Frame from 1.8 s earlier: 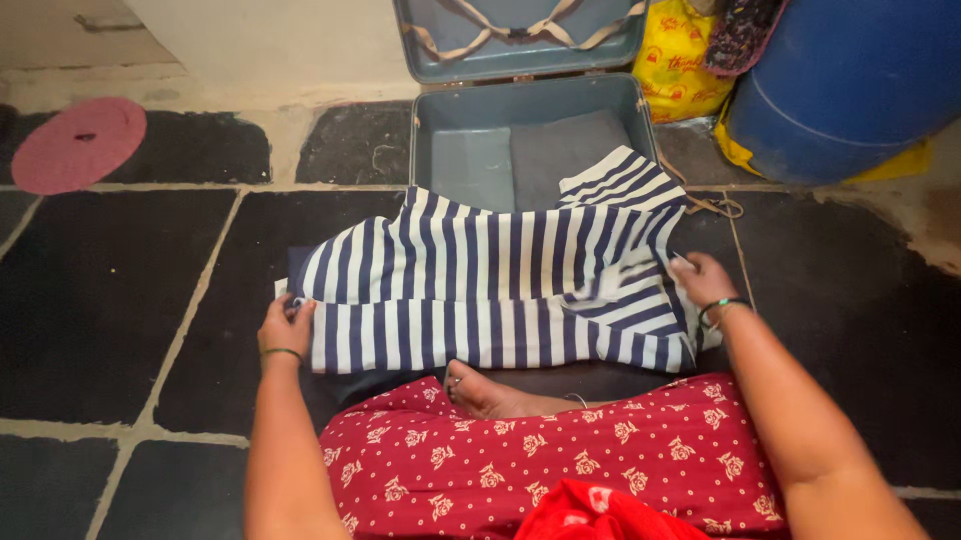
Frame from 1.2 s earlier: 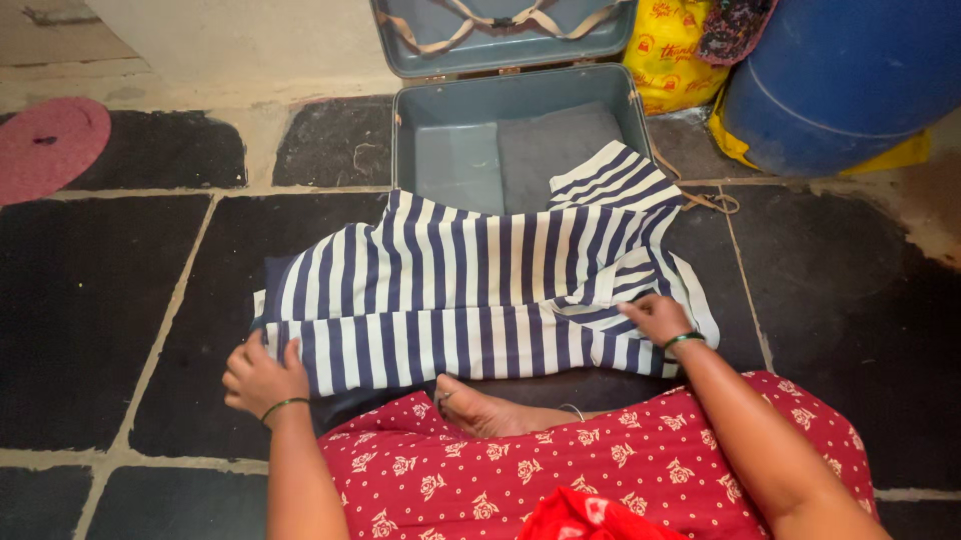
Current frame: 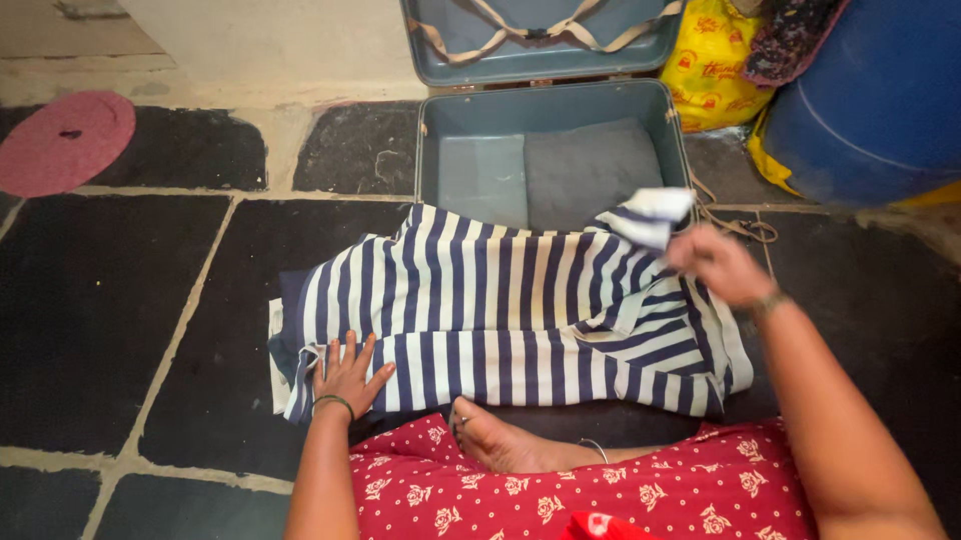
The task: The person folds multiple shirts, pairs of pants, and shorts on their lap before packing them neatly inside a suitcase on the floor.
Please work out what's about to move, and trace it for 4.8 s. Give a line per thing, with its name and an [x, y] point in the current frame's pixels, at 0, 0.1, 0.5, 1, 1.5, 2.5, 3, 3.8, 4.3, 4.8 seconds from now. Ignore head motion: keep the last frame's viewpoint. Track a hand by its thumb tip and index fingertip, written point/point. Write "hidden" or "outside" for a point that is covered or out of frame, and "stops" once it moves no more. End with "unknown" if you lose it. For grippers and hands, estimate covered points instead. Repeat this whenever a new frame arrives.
navy and white striped shirt: [503, 315] [500, 312] [500, 327] [495, 329] [495, 328] [508, 351] [507, 311] [504, 342] [504, 341] [521, 345]
left hand: [393, 367]/[371, 335] [392, 367]/[371, 335] [380, 351]/[361, 332] [392, 243]/[398, 206] [420, 257]/[423, 249] [381, 324]/[388, 316] [314, 266]/[322, 244] [313, 348]/[321, 328] [322, 339]/[282, 349] [361, 316]/[346, 306]
right hand: [683, 261]/[677, 261] [697, 321]/[691, 328] [652, 361]/[660, 344] [616, 407]/[619, 374] [623, 385]/[630, 376] [705, 348]/[694, 335] [706, 274]/[690, 252] [645, 408]/[643, 361] [656, 437]/[606, 410] [664, 426]/[604, 411]

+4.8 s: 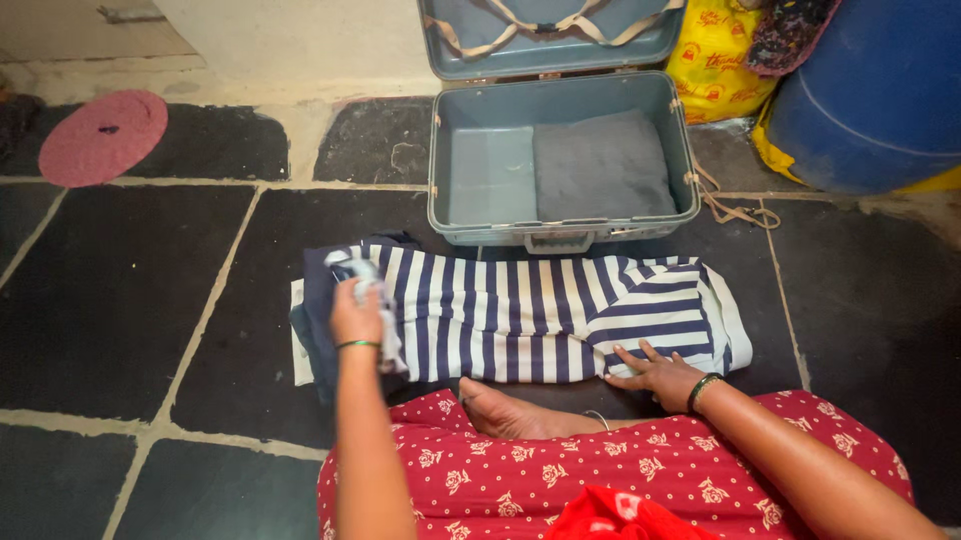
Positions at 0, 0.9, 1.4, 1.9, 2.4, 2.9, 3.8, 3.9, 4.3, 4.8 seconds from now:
navy and white striped shirt: [526, 318] [593, 319] [600, 319] [628, 324] [675, 306] [675, 310] [658, 307] [655, 293] [625, 144] [612, 168]
left hand: [375, 289]/[361, 280] [517, 358]/[508, 327] [494, 344]/[465, 329] [518, 371]/[532, 325] [510, 341]/[508, 321] [510, 342]/[506, 327] [495, 326]/[495, 321] stops
right hand: [663, 395]/[606, 382] [570, 340]/[588, 343] [544, 346]/[557, 320] [544, 301]/[553, 307] [736, 277]/[745, 270] [635, 325]/[645, 289] [669, 304]/[674, 288] [700, 280]/[690, 268] [658, 117]/[652, 112] [623, 208]/[622, 206]

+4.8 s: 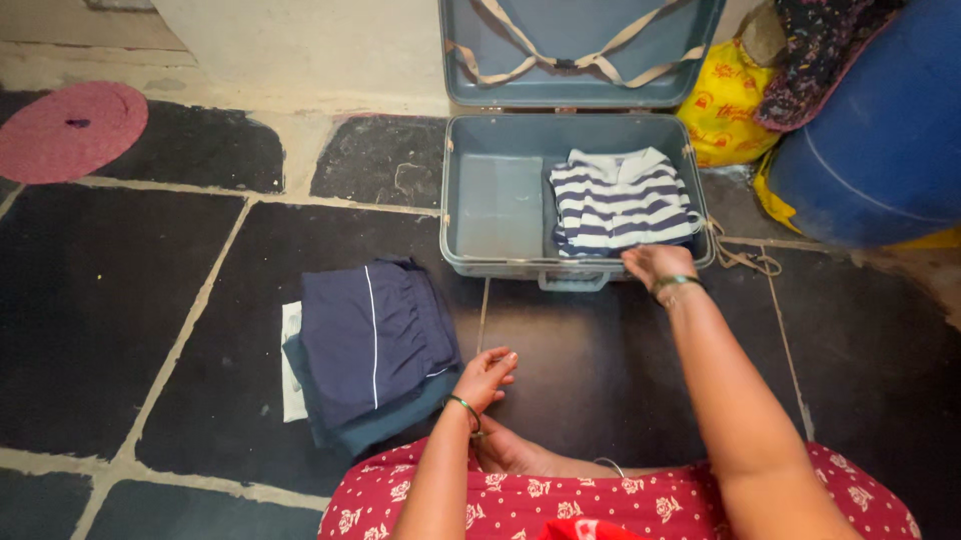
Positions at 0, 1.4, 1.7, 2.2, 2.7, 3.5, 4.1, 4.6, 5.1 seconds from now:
navy shorts with white piping: [375, 334] [437, 326] [554, 291] [571, 361] [608, 364] [613, 376] [602, 296] [613, 312] [581, 368]
left hand: [513, 356]/[509, 352] [489, 320]/[478, 294] [483, 310]/[486, 291] [468, 357]/[471, 358] [496, 371]/[493, 359] [540, 365]/[512, 343] [492, 320]/[462, 256] [450, 323]/[436, 287] [478, 383]/[450, 351]
right hand: [642, 245]/[639, 243] [627, 450]/[618, 371] [626, 446]/[623, 371] [626, 435]/[641, 408] [546, 365]/[554, 359] [624, 408]/[687, 357] [732, 382]/[729, 363] [800, 336]/[768, 312] [650, 388]/[651, 359]

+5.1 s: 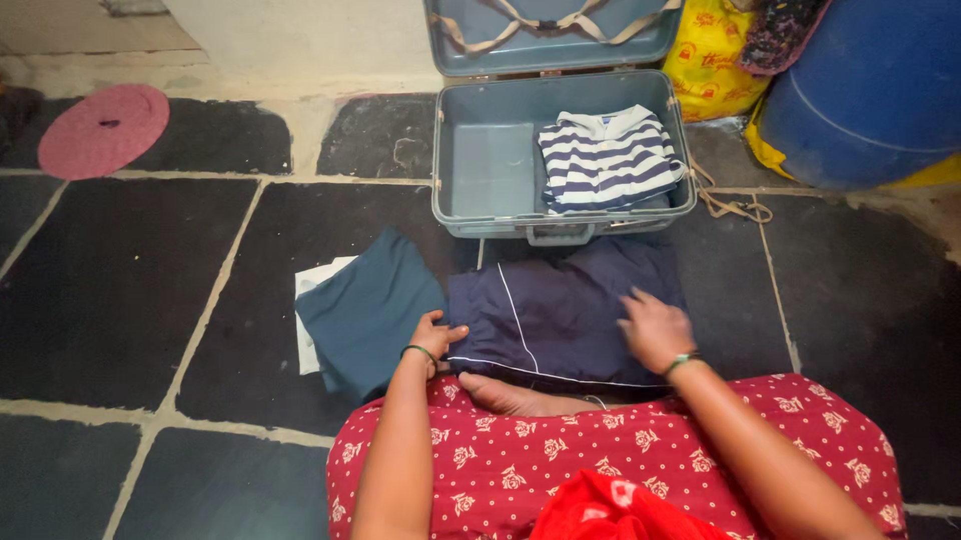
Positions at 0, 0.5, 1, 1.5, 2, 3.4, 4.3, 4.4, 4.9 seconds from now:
navy shorts with white piping: [563, 320] [569, 322] [610, 312] [618, 320] [608, 324] [486, 164] stops
dark teal trousers: [369, 312] [369, 312] [369, 312] [369, 312] [369, 312] [369, 312] [370, 310] [368, 314] [443, 332]
left hand: [466, 335]/[440, 310] [463, 329]/[459, 285] [482, 310]/[482, 299] [480, 304]/[480, 299] [481, 303]/[481, 300] [517, 323]/[505, 319] [345, 326]/[321, 329] [356, 312]/[341, 307] [574, 364]/[551, 310]
right hand: [625, 331]/[626, 305] [533, 321]/[542, 294] [622, 289]/[617, 275] [656, 309]/[668, 292] [634, 329]/[653, 310] [547, 314]/[553, 281] [564, 385]/[557, 321] [556, 371]/[557, 317] [577, 322]/[575, 324]

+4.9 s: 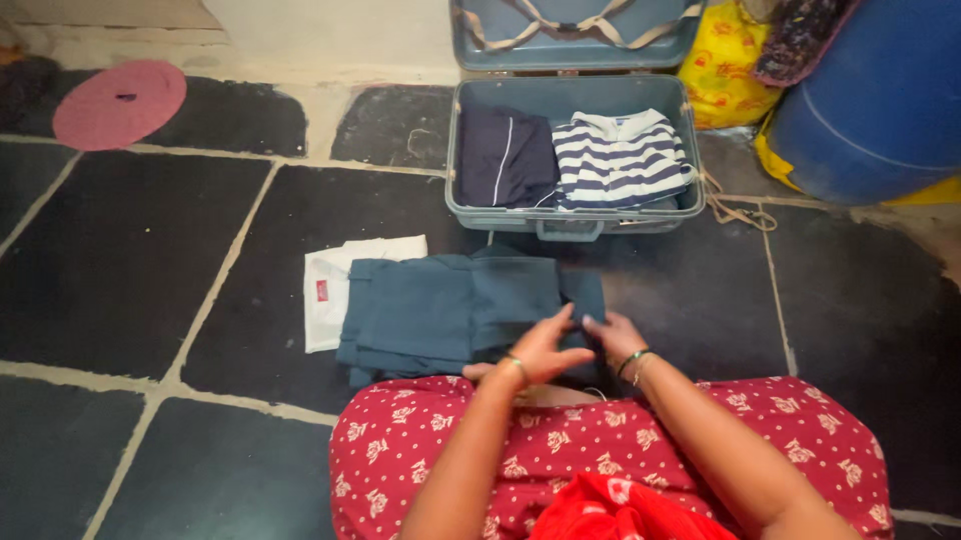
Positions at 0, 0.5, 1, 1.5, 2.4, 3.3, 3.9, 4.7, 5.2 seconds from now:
dark teal trousers: [458, 315] [572, 312] [604, 311] [612, 313] [558, 303] [551, 308] [600, 307] [553, 315] [540, 313]
left hand: [585, 353]/[564, 301] [448, 310]/[426, 303] [495, 315]/[489, 314] [495, 314]/[492, 318] [335, 292]/[316, 289] [331, 338]/[325, 344] [348, 319]/[325, 323] [503, 321]/[491, 306] [428, 296]/[410, 295]
right hand: [586, 315]/[584, 317] [684, 307]/[710, 296] [656, 283]/[672, 284] [513, 349]/[525, 302] [801, 290]/[826, 302] [772, 322]/[822, 316] [849, 305]/[858, 314] [540, 368]/[532, 328] [642, 317]/[671, 311]

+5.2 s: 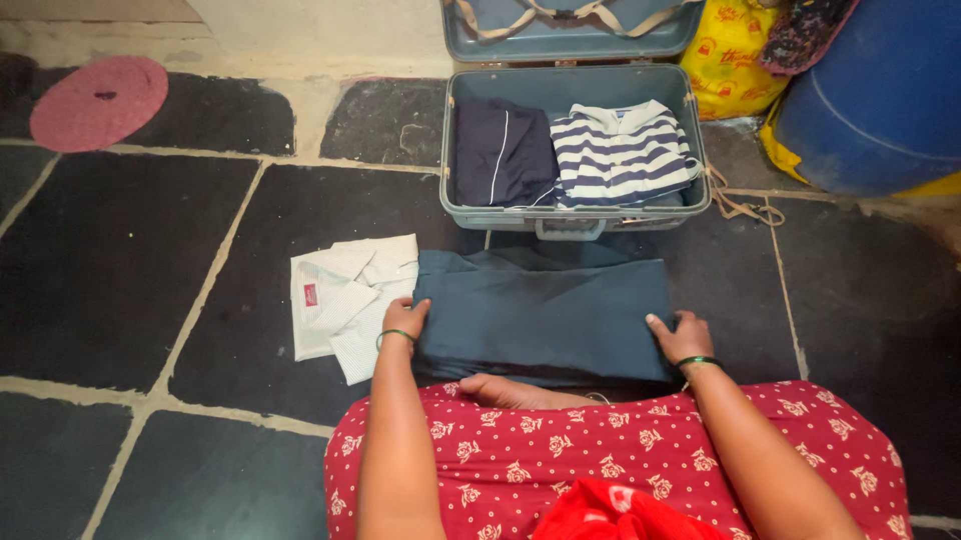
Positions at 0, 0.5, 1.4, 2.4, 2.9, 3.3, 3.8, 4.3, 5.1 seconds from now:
dark teal trousers: [544, 315] [615, 317] [580, 309] [567, 158] [511, 158] stops
white collared shirt: [353, 303] [353, 303] [353, 303] [353, 303] [353, 303] [278, 293] [314, 300] [446, 299] [561, 308]
left hand: [428, 301]/[410, 300] [469, 307]/[463, 301] [517, 304]/[516, 306] [473, 297]/[457, 300] [469, 292]/[451, 292] [363, 304]/[323, 336] [365, 306]/[351, 301] [560, 344]/[555, 307] [467, 344]/[455, 317]
right hand: [649, 317]/[679, 310] [723, 305]/[731, 298] [581, 314]/[597, 288] [595, 151]/[585, 120] [573, 184]/[580, 170] [592, 387]/[586, 328] [589, 387]/[581, 323] [603, 359]/[599, 315] [660, 322]/[670, 326]

